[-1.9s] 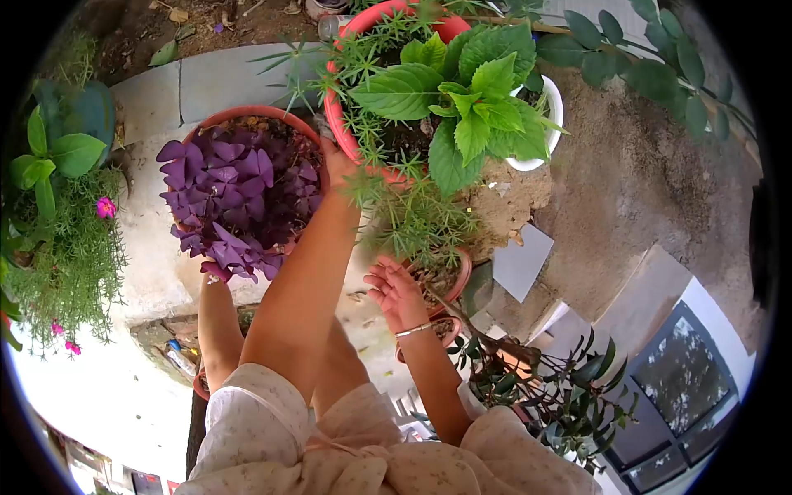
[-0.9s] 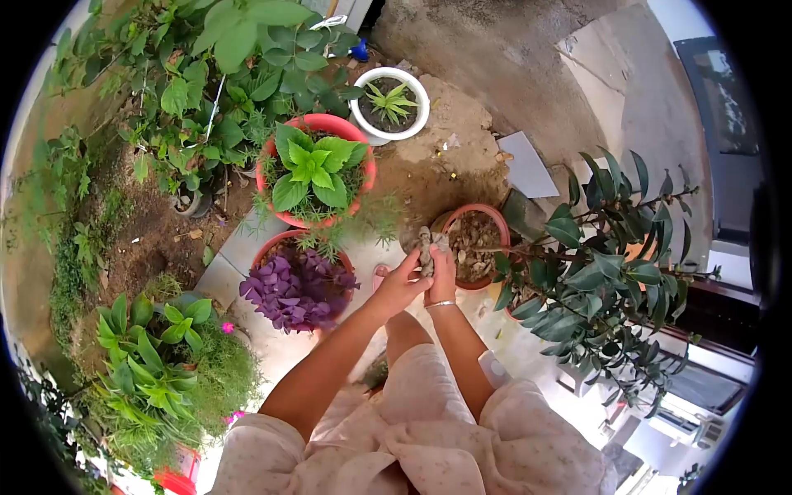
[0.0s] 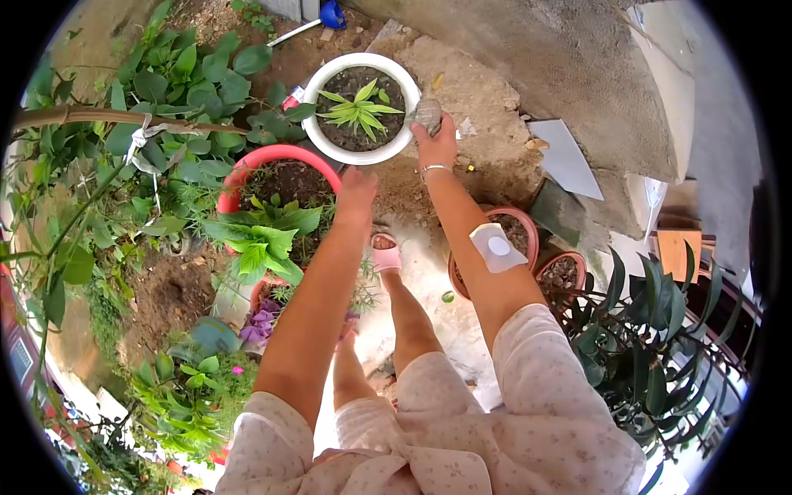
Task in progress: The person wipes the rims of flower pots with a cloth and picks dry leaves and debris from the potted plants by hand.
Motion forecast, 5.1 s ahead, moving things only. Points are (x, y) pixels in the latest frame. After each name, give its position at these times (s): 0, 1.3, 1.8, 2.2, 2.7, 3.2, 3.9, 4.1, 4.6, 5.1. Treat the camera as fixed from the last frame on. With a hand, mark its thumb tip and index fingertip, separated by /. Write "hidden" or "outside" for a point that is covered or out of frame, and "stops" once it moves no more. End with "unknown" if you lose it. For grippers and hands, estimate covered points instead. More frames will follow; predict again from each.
grey cloth: (427, 116) (344, 172) (336, 177) (337, 172) (338, 169) (344, 174) (303, 153) (290, 130) (344, 101) (390, 282)
small green leaf: (384, 95) (384, 95) (409, 82) (428, 73) (452, 62) hidden hidden hidden hidden hidden
left hand: (378, 175)/(362, 166) (352, 172)/(343, 166) (350, 180)/(343, 173) (349, 177)/(344, 169) (352, 173)/(344, 165) (352, 175)/(340, 168) (330, 180)/(333, 173) (333, 194)/(335, 180) (374, 301)/(378, 289) (326, 405)/(328, 394)
right hand: (415, 123)/(433, 112) (367, 190)/(359, 169) (387, 90)/(386, 89) (388, 84)/(387, 86) (458, 65)/(464, 66) (430, 94)/(430, 81) (320, 159)/(302, 149) (304, 133)/(295, 125) (349, 104)/(355, 84) (392, 284)/(403, 274)

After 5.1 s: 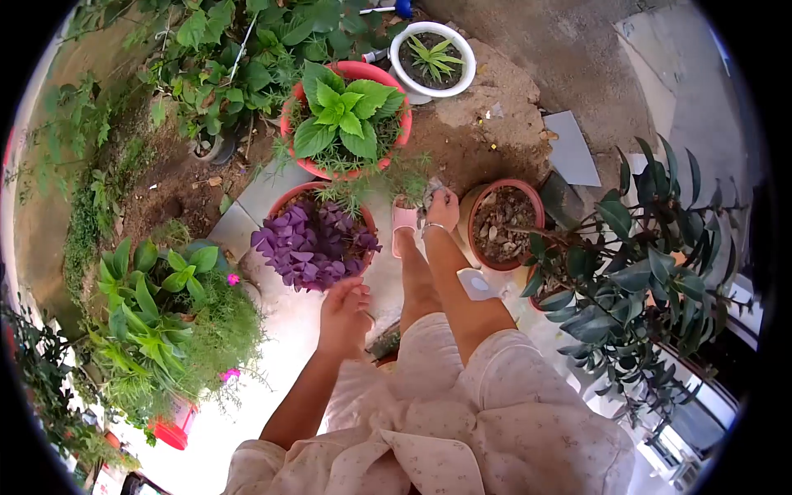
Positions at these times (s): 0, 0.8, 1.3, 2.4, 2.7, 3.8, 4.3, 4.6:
grey cloth: (433, 194) (423, 271) (359, 215) (352, 326) (351, 328) (340, 340) stops
left hand: (359, 293)/(362, 281) (353, 345)/(356, 339) (370, 339)/(373, 333) (342, 323)/(343, 317) (340, 326)/(343, 321) (329, 338)/(333, 331) stops
right hand: (437, 192)/(444, 190) (424, 267)/(424, 260) (363, 217)/(355, 204) (361, 301)/(356, 290) (355, 274)/(356, 260) (356, 264)/(360, 253) (341, 300)/(344, 298) (338, 308)/(340, 305)

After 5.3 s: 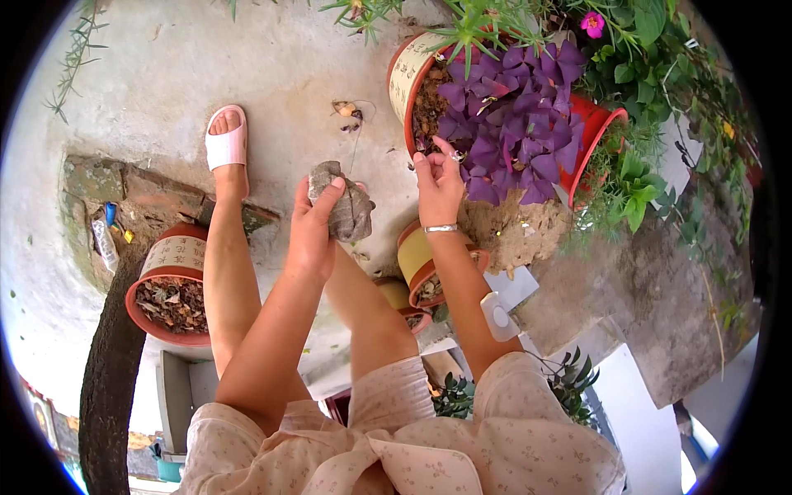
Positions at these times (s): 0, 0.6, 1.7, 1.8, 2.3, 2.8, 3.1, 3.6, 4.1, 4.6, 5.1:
grey cloth: (343, 202) hidden hidden hidden (543, 48) (544, 119) (515, 184) (522, 180) (399, 307) outside hidden
left hand: (338, 183)/(334, 173) (351, 173)/(354, 157) (364, 167)/(372, 161) (375, 164)/(380, 158) (410, 156)/(408, 157) (424, 169)/(422, 169) (419, 176)/(417, 175) (419, 195)/(415, 193) (379, 268)/(369, 241) outside unknown
right hand: (417, 158)/(432, 141) (391, 103)/(391, 97) (391, 47)/(393, 43) (440, 9)/(440, 7) (544, 50)/(531, 37) (542, 121)/(548, 110) (522, 183)/(528, 180) (528, 175)/(535, 176) (418, 297)/(410, 277) outside unknown

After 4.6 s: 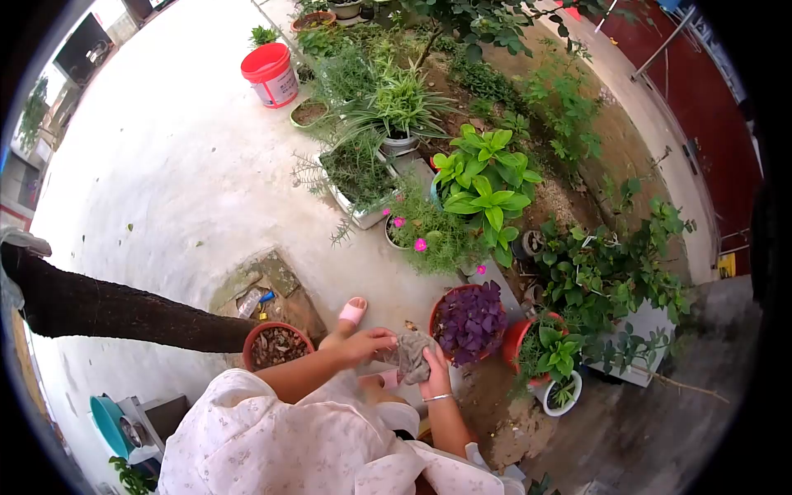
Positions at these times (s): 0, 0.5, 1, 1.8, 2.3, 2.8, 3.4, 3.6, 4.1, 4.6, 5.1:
grey cloth: (410, 354) (368, 307) (263, 216) (254, 133) (271, 103) (232, 74) (235, 64) (242, 58) (260, 54) stops
left hand: (396, 340)/(398, 341) (330, 284)/(331, 286) (230, 206)/(234, 207) (236, 123)/(238, 123) (247, 97)/(253, 103) (234, 67)/(239, 74) (234, 57)/(236, 64) (241, 51)/(243, 58) (258, 48)/(259, 55) (261, 45)/(262, 52) (263, 45)/(265, 53)
right hand: (426, 349)/(423, 336) (398, 295)/(386, 281) (280, 193)/(286, 186) (249, 131)/(259, 128) (273, 97)/(278, 101) (237, 68)/(247, 70) (337, 56)/(340, 59) (356, 61)/(359, 64) (386, 74)/(391, 82) (387, 74)/(380, 75) (382, 76)/(379, 77)

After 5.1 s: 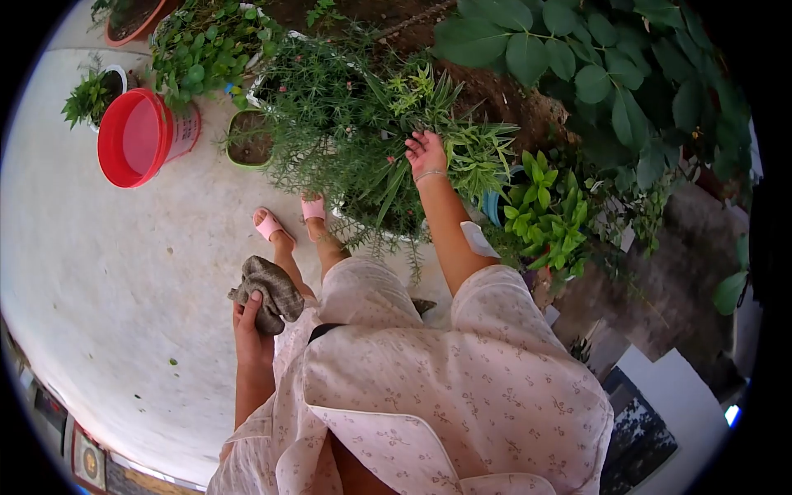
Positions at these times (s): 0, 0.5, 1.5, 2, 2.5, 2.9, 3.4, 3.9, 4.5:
bunch of dry brown leaf bits: hidden (428, 170) (476, 176) (464, 173) (448, 177) (448, 173) (448, 191) (447, 209) hidden
right hand: (429, 133)/(423, 136) (434, 156)/(434, 157) (482, 163)/(483, 163) (469, 165)/(467, 162) (452, 168)/(449, 164) (452, 161)/(446, 160) (455, 153)/(445, 155) (458, 193)/(454, 188) (378, 346)/(378, 343)

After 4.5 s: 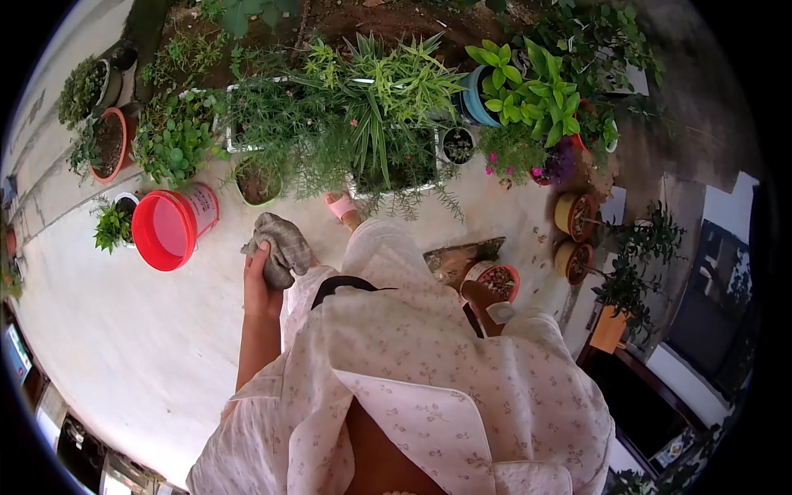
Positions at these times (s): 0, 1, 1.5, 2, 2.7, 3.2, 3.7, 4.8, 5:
grey cloth: (281, 247) (222, 321) (261, 299) (246, 305) (177, 316) (165, 313) (149, 304) (130, 316) (127, 313)
left hand: (265, 244)/(271, 233) (208, 313)/(218, 309) (231, 297)/(246, 281) (225, 311)/(229, 292) (156, 312)/(164, 303) (142, 311)/(151, 299) (144, 310)/(143, 302) (125, 333)/(122, 323) (123, 332)/(118, 322)
right hand: (436, 289)/(438, 287) (387, 322)/(385, 323) (422, 298)/(423, 303) (424, 269)/(421, 269) (365, 293)/(364, 293) (279, 274)/(280, 269) (227, 238)/(229, 235) (133, 303)/(131, 294) (129, 295)/(128, 285)

